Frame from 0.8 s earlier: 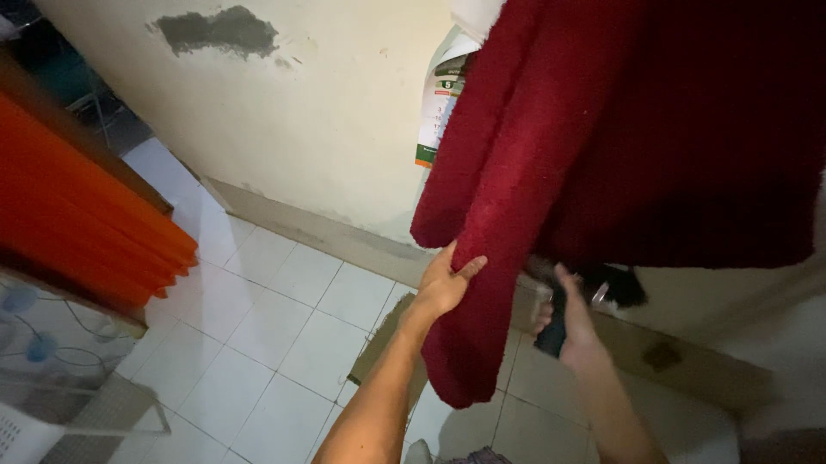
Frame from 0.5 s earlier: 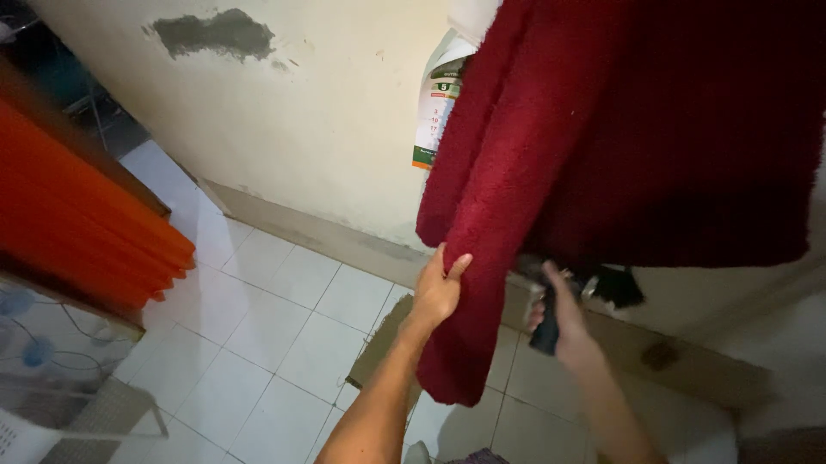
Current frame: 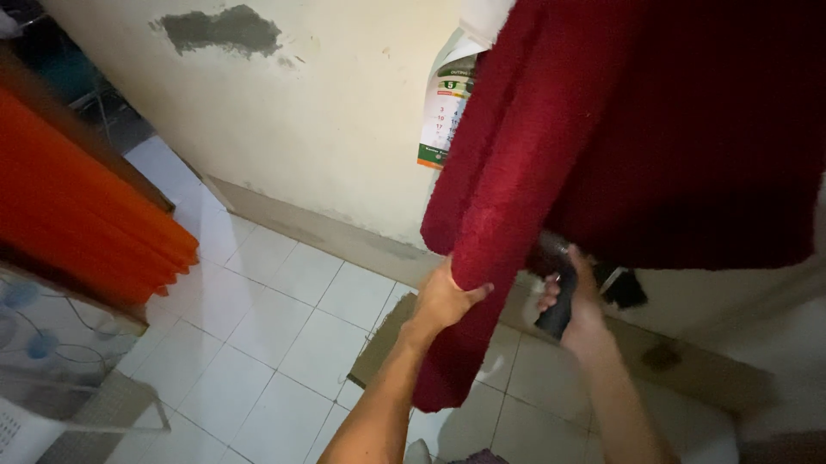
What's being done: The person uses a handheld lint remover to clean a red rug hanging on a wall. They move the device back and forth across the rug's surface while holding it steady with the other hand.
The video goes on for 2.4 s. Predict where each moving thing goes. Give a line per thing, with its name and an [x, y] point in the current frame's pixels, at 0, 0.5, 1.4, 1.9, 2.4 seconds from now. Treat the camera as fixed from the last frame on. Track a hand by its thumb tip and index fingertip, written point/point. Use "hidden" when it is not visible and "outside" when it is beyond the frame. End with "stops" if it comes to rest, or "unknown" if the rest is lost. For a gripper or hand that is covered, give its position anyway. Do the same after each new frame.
black handheld lint remover: [558, 286] [538, 312] [529, 303] [530, 292] [522, 310]
red rug: [594, 161] [589, 169] [581, 173] [578, 167] [580, 179]
left hand: [492, 288]/[467, 249] [476, 290]/[471, 277] [465, 286]/[463, 272] [463, 287]/[460, 270] [459, 291]/[460, 275]
right hand: [571, 247]/[556, 276] [531, 274]/[527, 285] [508, 270]/[512, 290] [519, 252]/[520, 280] [507, 287]/[507, 307]

